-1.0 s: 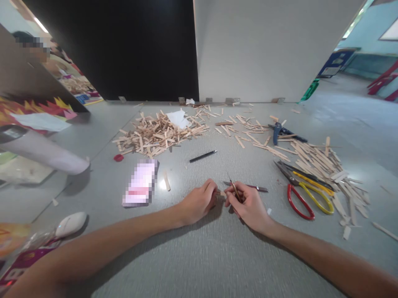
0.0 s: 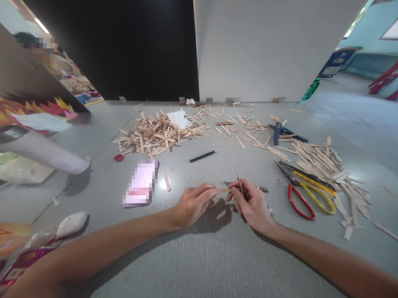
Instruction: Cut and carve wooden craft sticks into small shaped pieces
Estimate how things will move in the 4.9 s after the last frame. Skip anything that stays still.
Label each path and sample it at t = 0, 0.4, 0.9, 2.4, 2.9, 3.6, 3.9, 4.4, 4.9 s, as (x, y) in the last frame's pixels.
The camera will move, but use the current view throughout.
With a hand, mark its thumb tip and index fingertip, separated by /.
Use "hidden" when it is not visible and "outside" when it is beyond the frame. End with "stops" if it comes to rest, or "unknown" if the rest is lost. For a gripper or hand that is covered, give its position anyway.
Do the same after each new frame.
small wooden craft stick: (222, 190) (222, 190) (222, 188) (213, 179) (213, 178) (216, 181) (216, 181) (215, 179) (216, 176)
slim black and gold craft knife: (241, 188) (240, 188) (241, 188) (225, 191) (226, 192) (228, 196) (229, 195) (226, 194) (226, 188)
left hand: (210, 194)/(220, 194) (215, 191)/(217, 191) (214, 187)/(215, 187) (214, 186)/(215, 183) (211, 187)/(217, 178) (210, 193)/(220, 179) (210, 195)/(221, 178) (211, 189)/(217, 179) (220, 180)/(216, 183)
right hand: (228, 187)/(229, 191) (228, 186)/(228, 191) (229, 185)/(228, 189) (226, 197)/(215, 187) (226, 197)/(217, 185) (227, 199)/(215, 191) (227, 198)/(217, 204) (223, 197)/(210, 197) (226, 192)/(213, 188)

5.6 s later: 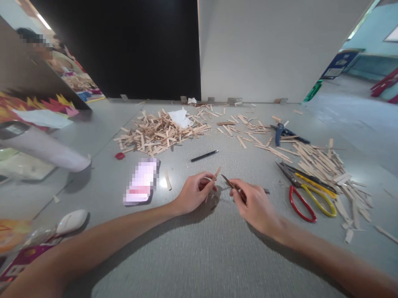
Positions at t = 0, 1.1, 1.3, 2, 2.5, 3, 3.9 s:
small wooden craft stick: (216, 175) (220, 180) (220, 180) (217, 177) (214, 178) (205, 170) (219, 166)
slim black and gold craft knife: (234, 188) (235, 189) (235, 189) (245, 215) stops
scissors with red and yellow handles: (301, 187) (301, 187) (301, 187) (301, 187) (293, 177) (256, 238) (254, 242)
left hand: (220, 181)/(215, 183) (220, 188)/(219, 193) (220, 186)/(219, 192) (214, 178)/(214, 183) (217, 181)/(208, 183) (214, 171)/(211, 175) (230, 161)/(223, 170)
right hand: (232, 189)/(223, 185) (232, 190)/(225, 193) (233, 191)/(226, 193) (302, 194)/(300, 196) (294, 185)/(294, 183) (238, 234)/(240, 225) (253, 253)/(246, 265)

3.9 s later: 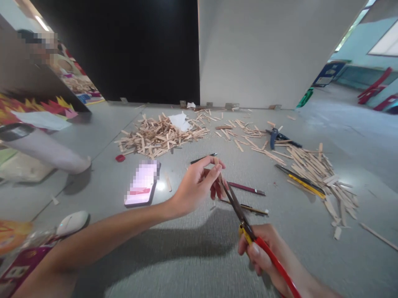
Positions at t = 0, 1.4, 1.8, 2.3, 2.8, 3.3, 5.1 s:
small wooden craft stick: (218, 168) (219, 176) stops
left hand: (228, 163)/(222, 172) (224, 171)/(224, 180) (225, 170)/(227, 182) (223, 169)/(225, 180) (225, 170)/(226, 181) (225, 171)/(227, 182) (227, 171)/(227, 185)
right hand: (250, 247)/(244, 261) (244, 239)/(255, 273) (244, 239)/(257, 275) (252, 245)/(254, 271) (244, 242)/(251, 276) (237, 243)/(253, 274) (246, 238)/(258, 277)

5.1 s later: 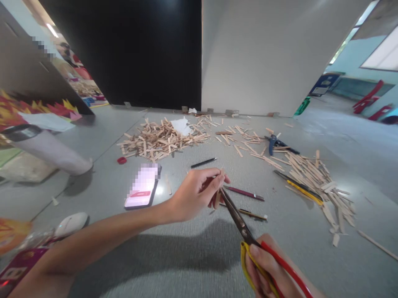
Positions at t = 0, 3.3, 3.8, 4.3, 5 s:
small wooden craft stick: (221, 179) (229, 180) stops
left hand: (227, 174)/(227, 188) (231, 198)/(231, 190) (232, 197)/(232, 193) (232, 193)/(234, 192) (226, 196)/(233, 195)

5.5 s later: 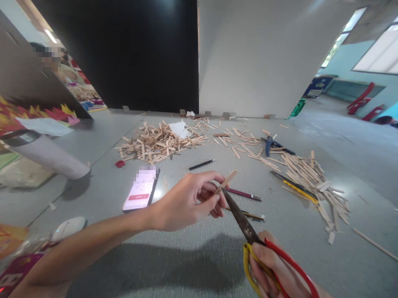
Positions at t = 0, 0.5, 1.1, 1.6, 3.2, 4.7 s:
small wooden craft stick: (226, 181) (224, 183) (223, 182) (224, 180) (229, 189) (226, 181)
scissors with red and yellow handles: (256, 242) (252, 239) (255, 233) (258, 240) (258, 231) (253, 244)
left hand: (224, 198)/(230, 195) (221, 198)/(227, 198) (220, 196)/(227, 194) (223, 190)/(226, 190) (225, 195)/(214, 200) (225, 201)/(230, 194)
right hand: (244, 240)/(262, 289) (250, 236)/(251, 278) (247, 227)/(262, 278) (262, 232)/(256, 277) (252, 237)/(245, 257) (250, 247)/(253, 285)

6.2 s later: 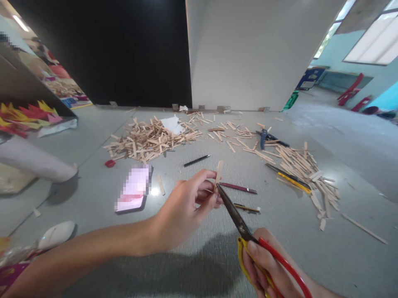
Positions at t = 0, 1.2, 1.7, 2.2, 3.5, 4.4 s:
right hand: (244, 238)/(256, 283) (243, 236)/(257, 282) (241, 234)/(250, 275) (240, 233)/(252, 280) (240, 231)/(250, 277) (241, 237)/(245, 273)

